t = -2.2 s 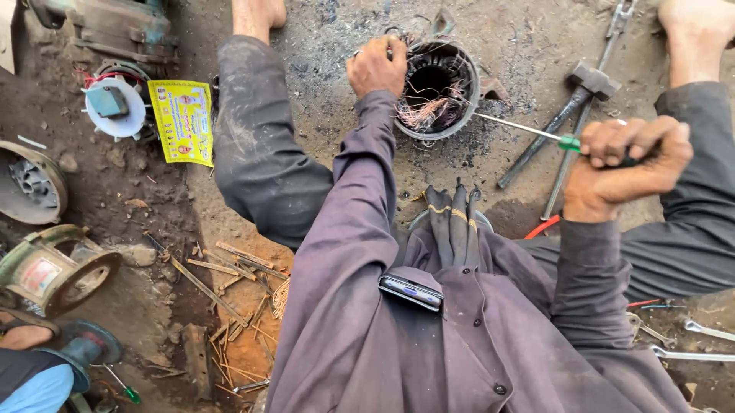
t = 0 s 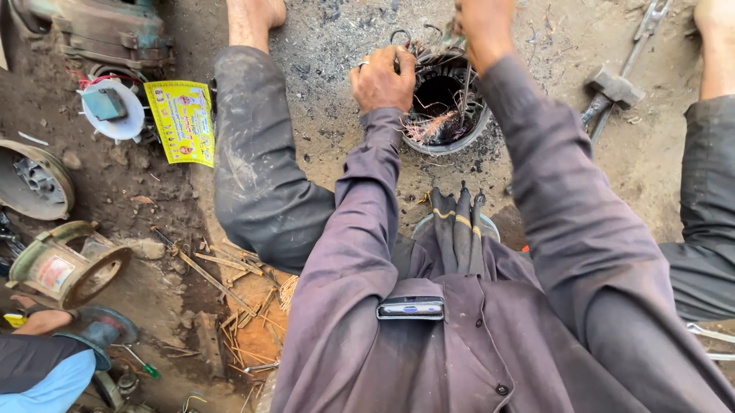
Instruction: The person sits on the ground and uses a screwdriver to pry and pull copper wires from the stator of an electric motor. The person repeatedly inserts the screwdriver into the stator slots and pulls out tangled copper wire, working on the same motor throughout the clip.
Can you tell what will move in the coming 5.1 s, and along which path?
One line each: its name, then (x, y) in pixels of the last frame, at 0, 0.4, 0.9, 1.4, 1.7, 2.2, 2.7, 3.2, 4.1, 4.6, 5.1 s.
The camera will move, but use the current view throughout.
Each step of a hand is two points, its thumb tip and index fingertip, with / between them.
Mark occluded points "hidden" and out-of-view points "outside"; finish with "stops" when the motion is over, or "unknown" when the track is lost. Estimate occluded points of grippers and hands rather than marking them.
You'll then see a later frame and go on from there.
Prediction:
green-handled screwdriver: (469, 71) (526, 72) (538, 84) (534, 120) (528, 95) (546, 123) (527, 135) (496, 74) (531, 162) (476, 182) (519, 165)
left hand: (403, 47)/(396, 58) (407, 45)/(397, 50) (403, 47)/(397, 54) (396, 62)/(396, 67) stops
right hand: outside outside/(577, 7) (650, 0)/(604, 55) (641, 77)/(591, 121) (612, 15)/(584, 78) (609, 113)/(587, 146) (633, 101)/(590, 137) outside/(521, 18) (592, 163)/(585, 195) (470, 200)/(478, 177) (528, 191)/(520, 161)

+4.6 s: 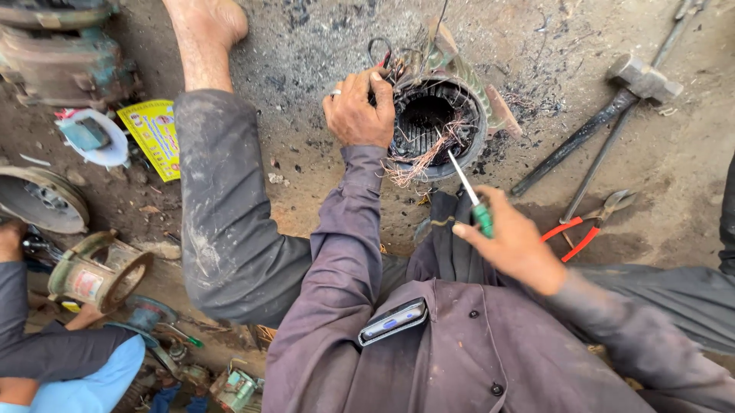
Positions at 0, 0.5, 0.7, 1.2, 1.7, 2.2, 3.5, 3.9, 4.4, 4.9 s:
green-handled screwdriver: (474, 200) (518, 194) (519, 188) (524, 180) (508, 198) (488, 196) (467, 183) (461, 145) (443, 146) (520, 182)
motor stator with copper windings: (434, 126) (435, 124) (435, 125) (436, 125) (432, 124) (429, 105) (439, 96) stops
left hand: (376, 74)/(379, 72) (378, 74)/(381, 74) (379, 73)/(382, 73) (379, 73)/(382, 74) (377, 74)/(380, 75) (375, 50)/(371, 53) (385, 39)/(381, 47) (393, 40)/(386, 44) (394, 42)/(393, 49) (389, 35)/(388, 45)
right hand: (466, 222)/(477, 192) (528, 223)/(519, 189) (533, 217)/(519, 184) (532, 192)/(522, 172) (514, 218)/(509, 193) (492, 214)/(490, 192) (466, 204)/(473, 181) (474, 117)/(474, 124) (431, 122)/(443, 140) (642, 178)/(600, 197)

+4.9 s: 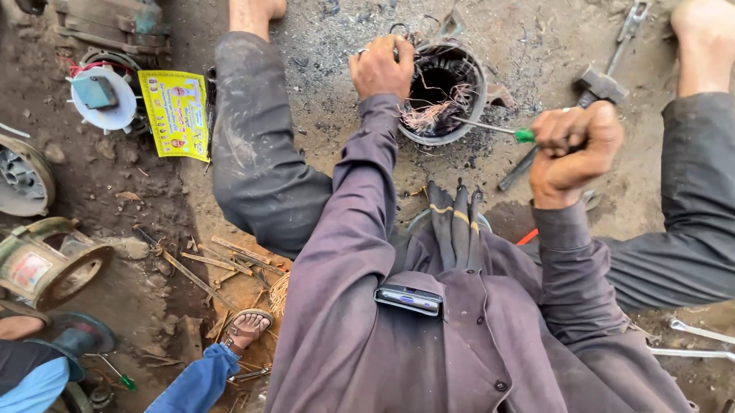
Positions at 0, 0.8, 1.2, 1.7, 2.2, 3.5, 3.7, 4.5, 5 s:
green-handled screwdriver: (516, 133) (444, 153) (422, 145) (497, 132) hidden (579, 202) (541, 197) (536, 235) (520, 246)
motor stator with copper windings: (439, 94) (440, 97) (439, 100) (439, 103) (436, 100) (439, 82) (446, 93) (459, 121) (453, 114)
left hand: (401, 37)/(397, 51) (402, 42)/(396, 51) (410, 41)/(405, 51) (420, 35)/(415, 33) (419, 35)/(411, 37) (382, 38)/(387, 50) (382, 59)/(375, 64) (478, 151)/(486, 107) (450, 30)/outside
right hand: (613, 111)/(580, 142) (425, 176)/(436, 188) (378, 154)/(394, 169) (590, 97)/(568, 130) (451, 92)/(450, 126) (723, 203)/(668, 227) (650, 194)/(611, 213) (608, 256)/(577, 262) (592, 274)/(560, 279)

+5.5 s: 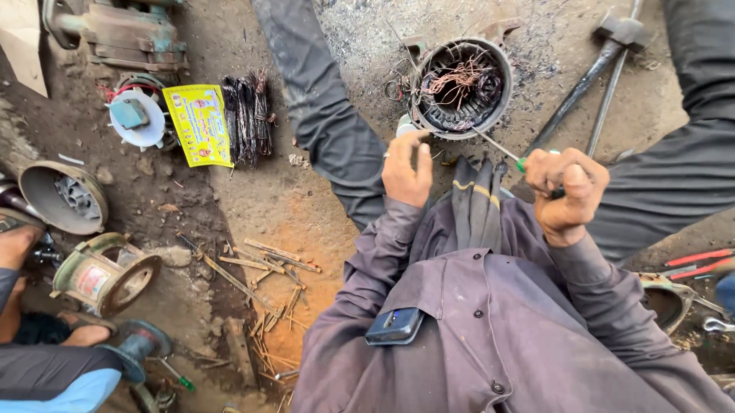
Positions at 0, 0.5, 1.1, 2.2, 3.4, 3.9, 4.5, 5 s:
green-handled screwdriver: (517, 161) (529, 160) (527, 151) (510, 186) (514, 154) (514, 159) (519, 155) (513, 169)
left hand: (425, 147)/(425, 134) (439, 150)/(438, 140) (443, 146)/(442, 136) (418, 126)/(420, 120) (434, 134)/(436, 127) (427, 137)/(429, 131) (431, 139)/(433, 131) (439, 136)/(437, 121)
right hand: (580, 172)/(557, 186) (615, 141)/(585, 180) (520, 139)/(530, 144) (505, 201)/(523, 189) (533, 173)/(510, 148) (532, 180)/(509, 152) (537, 179)/(512, 151) (525, 187)/(512, 166)

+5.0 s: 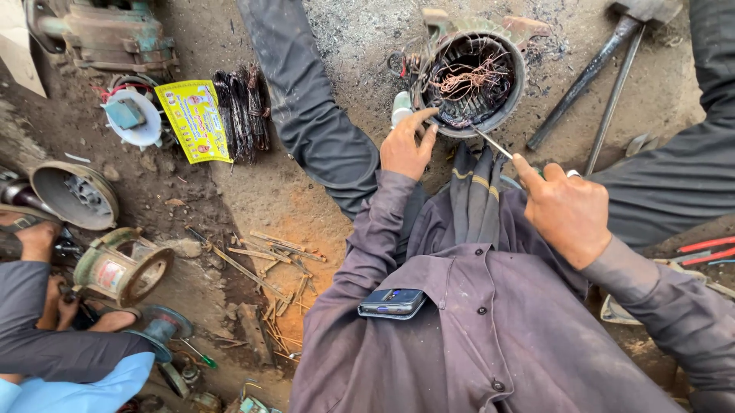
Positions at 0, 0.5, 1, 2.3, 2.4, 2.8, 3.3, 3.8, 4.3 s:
green-handled screwdriver: (516, 162) (559, 152) (560, 51) (546, 161) (545, 161) (551, 158) (520, 137) (488, 77) (539, 118)
motor stator with copper windings: (471, 83) (465, 75) (468, 76) (489, 71) stops
left hand: (438, 127)/(436, 110) (407, 63)/(407, 60) (414, 72)/(404, 65) (459, 124)/(462, 111) (458, 123)/(461, 110) (460, 123)/(462, 111) (473, 121)/(474, 107) (474, 119)/(475, 105) (471, 110)/(474, 100)
right hand: (528, 181)/(514, 159) (562, 164)/(566, 144) (545, 54)/(549, 47) (553, 185)/(548, 159) (552, 189)/(546, 161) (557, 185)/(551, 157) (516, 155)/(521, 127) (481, 81)/(502, 78) (534, 135)/(548, 116)

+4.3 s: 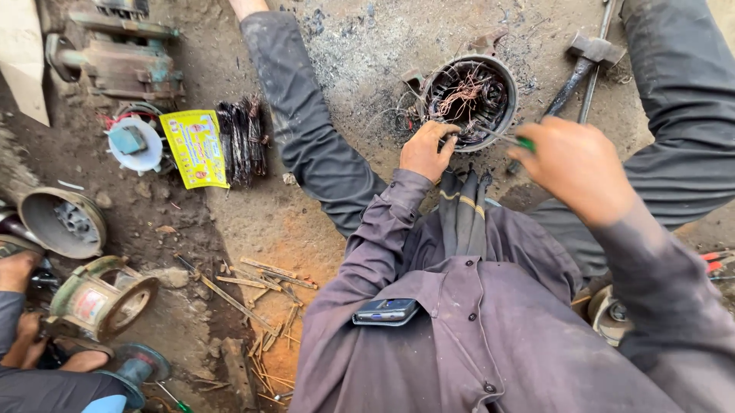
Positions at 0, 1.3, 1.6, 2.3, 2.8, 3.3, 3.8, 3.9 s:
green-handled screwdriver: (514, 141) (476, 155) (489, 156) (549, 153) (533, 191) (534, 177) stops
right hand: (511, 156)/(522, 140) (476, 170)/(480, 146) (476, 143)/(478, 138) (563, 147)/(570, 129) (543, 209)/(535, 183) (544, 199)/(533, 176) (545, 191)/(533, 170) (545, 191)/(534, 168)

